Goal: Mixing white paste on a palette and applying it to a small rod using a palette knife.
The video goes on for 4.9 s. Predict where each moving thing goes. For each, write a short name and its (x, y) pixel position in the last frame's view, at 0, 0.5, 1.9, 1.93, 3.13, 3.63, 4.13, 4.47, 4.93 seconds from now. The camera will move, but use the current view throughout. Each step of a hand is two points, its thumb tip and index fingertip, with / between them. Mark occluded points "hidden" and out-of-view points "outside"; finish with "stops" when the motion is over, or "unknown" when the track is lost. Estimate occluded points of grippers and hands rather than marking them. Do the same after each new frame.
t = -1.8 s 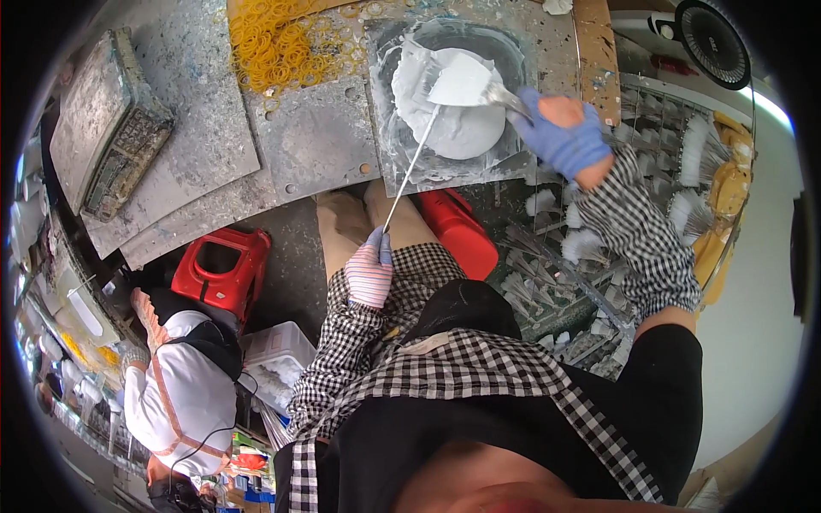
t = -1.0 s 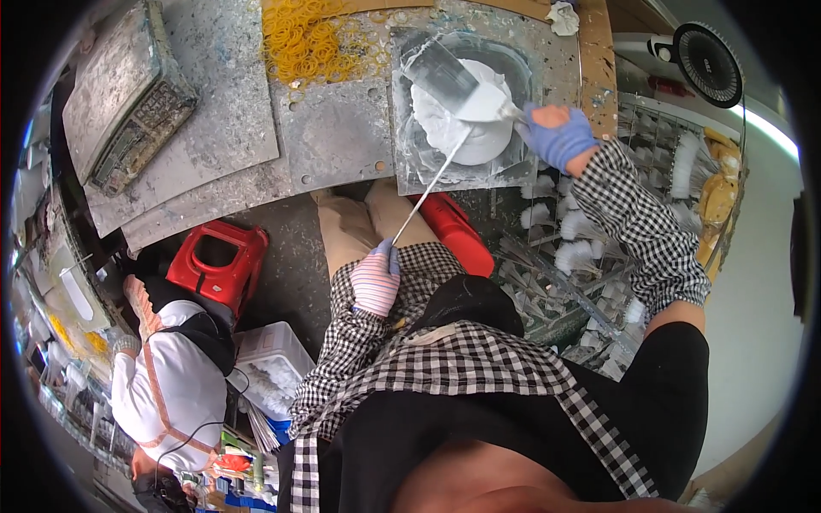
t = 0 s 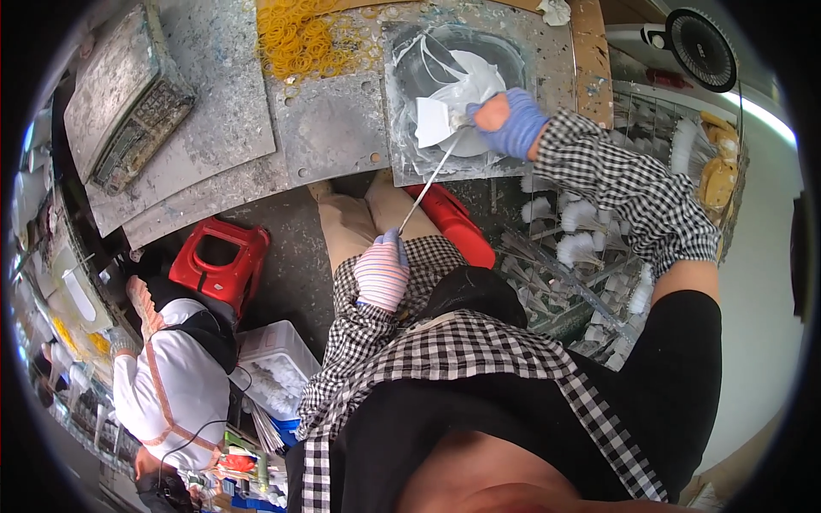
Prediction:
wide metal palette knife: (455, 118) (530, 120) (537, 132) (543, 129) (512, 127) (506, 117) (516, 143) (489, 107) (498, 111)
thin paste-coated rod: (432, 177) (429, 166) (395, 158) (393, 159) (410, 147) (418, 138) stops
left hand: (401, 240)/(396, 228) (376, 253)/(371, 244) (374, 258)/(372, 250) (374, 257)/(372, 250) (389, 249)/(388, 238) (392, 243)/(390, 231) (393, 242)/(390, 231) (391, 239)/(389, 228) (391, 233)/(389, 221)
right hand: (483, 120)/(487, 113) (549, 143)/(558, 133) (549, 149)/(553, 136) (551, 146)/(555, 134) (522, 141)/(530, 130) (520, 137)/(532, 129) (528, 164)/(540, 157) (505, 126)/(520, 122) (508, 133)/(521, 131)

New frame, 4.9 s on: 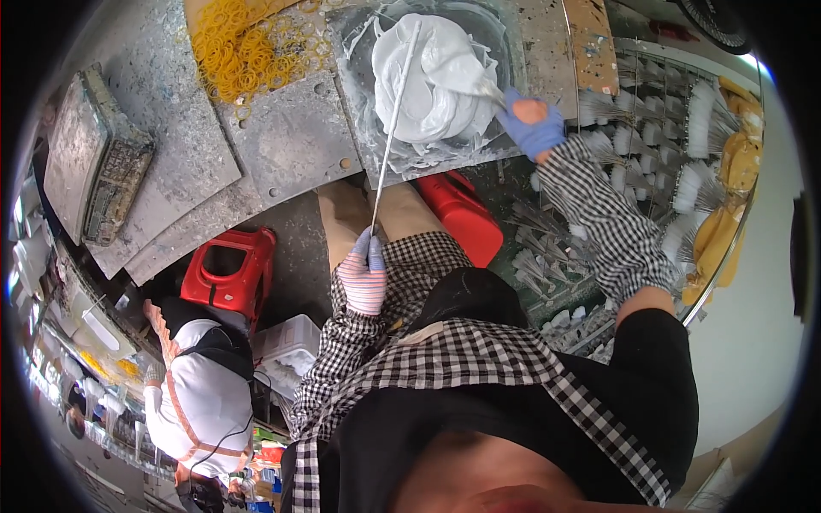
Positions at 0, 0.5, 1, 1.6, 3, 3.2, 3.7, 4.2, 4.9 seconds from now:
wide metal palette knife: (480, 85) (468, 95) (475, 117) (504, 116) (470, 100) (470, 106) (463, 109) (479, 126) (495, 125)
left hand: (375, 240)/(371, 227) (377, 244)/(374, 232) (370, 249)/(368, 237) (368, 251)/(365, 238) (368, 249)/(365, 235) (366, 249)/(365, 235) (369, 248)/(367, 235) (365, 247)/(365, 234) (360, 248)/(358, 233)
right hand: (494, 110)/(510, 104) (486, 113)/(502, 105) (495, 137)/(508, 128) (517, 132)/(529, 122) (488, 127)/(508, 120) (481, 133)/(500, 126) (479, 128)/(493, 118) (491, 144)/(506, 135) (515, 153)/(529, 137)

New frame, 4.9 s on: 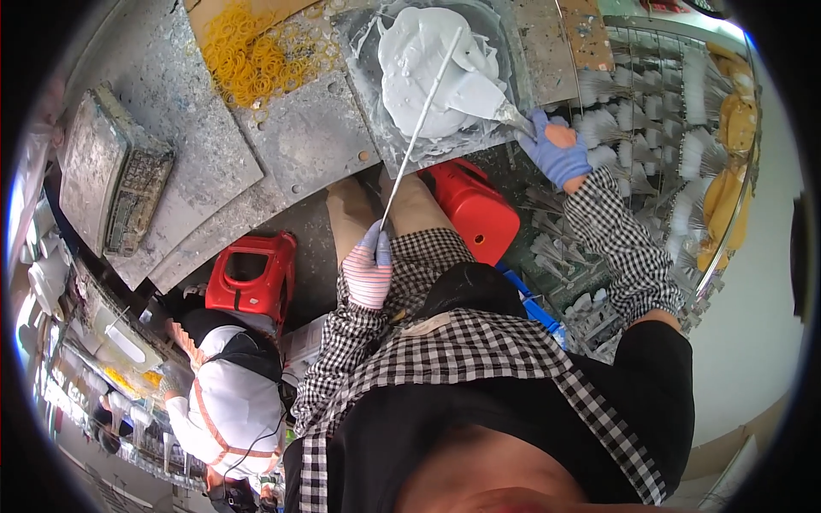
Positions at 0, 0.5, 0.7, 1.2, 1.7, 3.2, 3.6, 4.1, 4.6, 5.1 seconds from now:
wide metal palette knife: (502, 110) (486, 95) (478, 91) (498, 101) (508, 103) (515, 118) (498, 81) (536, 124) (506, 23) (434, 34)
thin paste-coated rod: (417, 128) (431, 126) (436, 129) (442, 125) (422, 113) (415, 121) (438, 115) (428, 124) (414, 122) (381, 123)
left hand: (383, 235)/(381, 221) (385, 229)/(383, 215) (387, 227)/(386, 211) (390, 220)/(389, 201) (384, 210)/(382, 193) (379, 216)/(376, 201) (394, 205)/(392, 192) (390, 216)/(387, 203) (399, 228)/(394, 215) (399, 229)/(393, 218)
right hand: (523, 135)/(536, 120) (511, 102)/(500, 125) (510, 95)/(496, 118) (527, 107)/(512, 131) (535, 115)/(524, 143) (529, 135)/(540, 130) (515, 101)/(527, 96) (547, 144)/(557, 140) (531, 30)/(534, 21) (464, 11)/(448, 8)

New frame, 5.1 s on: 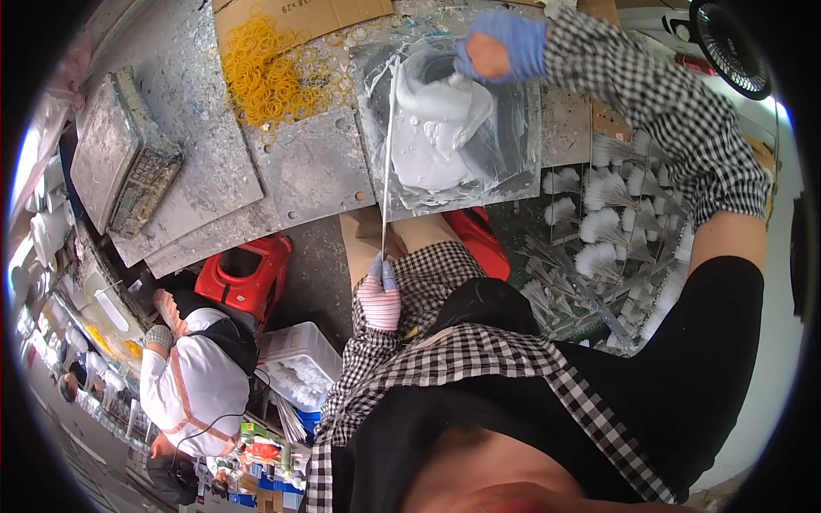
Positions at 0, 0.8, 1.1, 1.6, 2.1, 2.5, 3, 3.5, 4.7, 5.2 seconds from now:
wide metal palette knife: (457, 80) (540, 91) (544, 124) (527, 183) (447, 214) (469, 172) (482, 157) (481, 121) (432, 70) (495, 118)
thin paste-coated rod: (389, 158) (409, 164) (416, 166) (417, 162) (396, 159) (396, 159) (418, 178) (422, 176) (421, 197) (425, 205)
left hand: (387, 265)/(383, 253) (387, 265)/(385, 253) (385, 263)/(382, 251) (373, 262)/(371, 248) (336, 252)/(337, 237) (325, 248)/(327, 233) (343, 245)/(346, 229) (370, 241)/(372, 227) (379, 253)/(377, 241) (383, 259)/(381, 247)
right hand: (493, 61)/(477, 54) (563, 93)/(552, 79) (569, 133)/(560, 116) (550, 202)/(551, 181) (449, 242)/(468, 228) (456, 203)/(477, 203) (486, 182)/(505, 182) (489, 141)/(510, 138) (454, 88)/(464, 85) (516, 135)/(524, 130)

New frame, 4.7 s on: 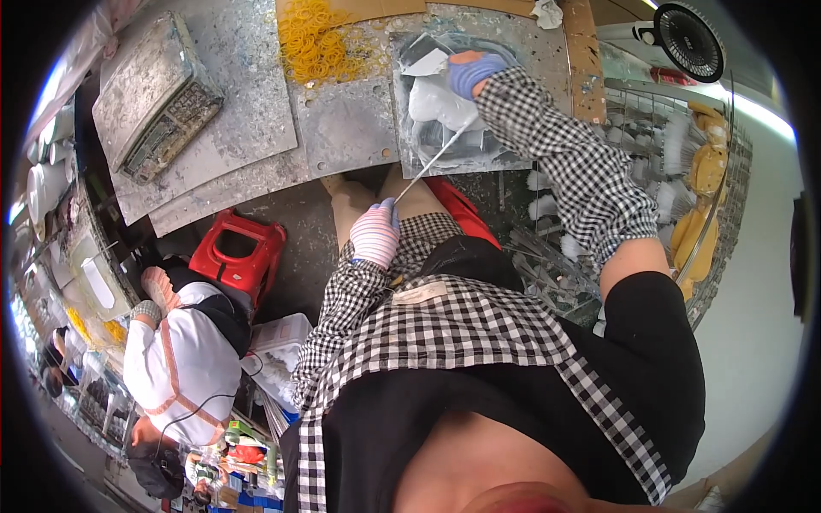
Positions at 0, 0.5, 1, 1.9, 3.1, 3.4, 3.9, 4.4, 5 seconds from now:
wide metal palette knife: (444, 62) (494, 96) (443, 114) (498, 114) (482, 121) (486, 116) (524, 155) (493, 123) (517, 141)
thin paste-coated rod: (434, 160) (438, 164) (436, 170) (415, 160) (415, 140) (412, 142) (418, 144) stops
left hand: (396, 210)/(392, 202) (401, 213)/(397, 205) (403, 214)/(398, 204) (376, 229)/(373, 220) (379, 228)/(376, 220) stops
right hand: (461, 75)/(467, 75) (511, 107)/(515, 105) (467, 119)/(465, 111) (515, 132)/(522, 123) (485, 137)/(495, 128) (496, 138)/(504, 127) (530, 171)/(538, 160) (500, 137)/(509, 128) (518, 156)/(527, 148)

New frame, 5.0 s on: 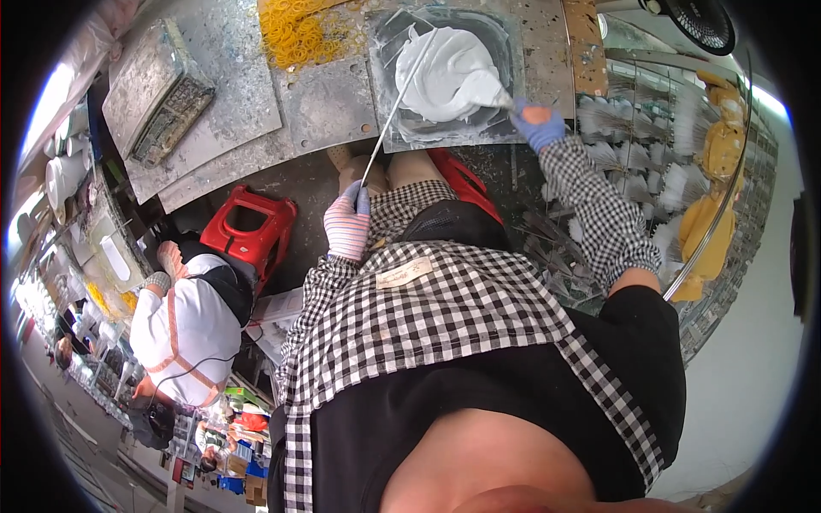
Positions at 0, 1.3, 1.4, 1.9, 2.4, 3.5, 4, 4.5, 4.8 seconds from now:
wide metal palette knife: (500, 97) (448, 78) (457, 90) (471, 98) (481, 94) (516, 137) (481, 90) (509, 100) (504, 116)
thin paste-coated rod: (396, 106) (395, 100) (398, 100) (399, 99) (409, 103) (418, 110) (433, 116) (428, 115) (422, 118)
left hand: (364, 191)/(362, 183) (361, 186)/(359, 178) (362, 186)/(360, 177) (361, 185)/(359, 176) (366, 184)/(365, 175) (369, 186)/(368, 176) (383, 187)/(382, 179) (377, 185)/(379, 176) (374, 189)/(373, 180)
right hand: (503, 112)/(514, 105) (457, 96)/(470, 87) (469, 106)/(479, 97) (484, 114)/(494, 104) (500, 116)/(510, 108) (519, 152)/(530, 146) (490, 107)/(504, 101) (514, 122)/(531, 120) (514, 121)/(513, 138)

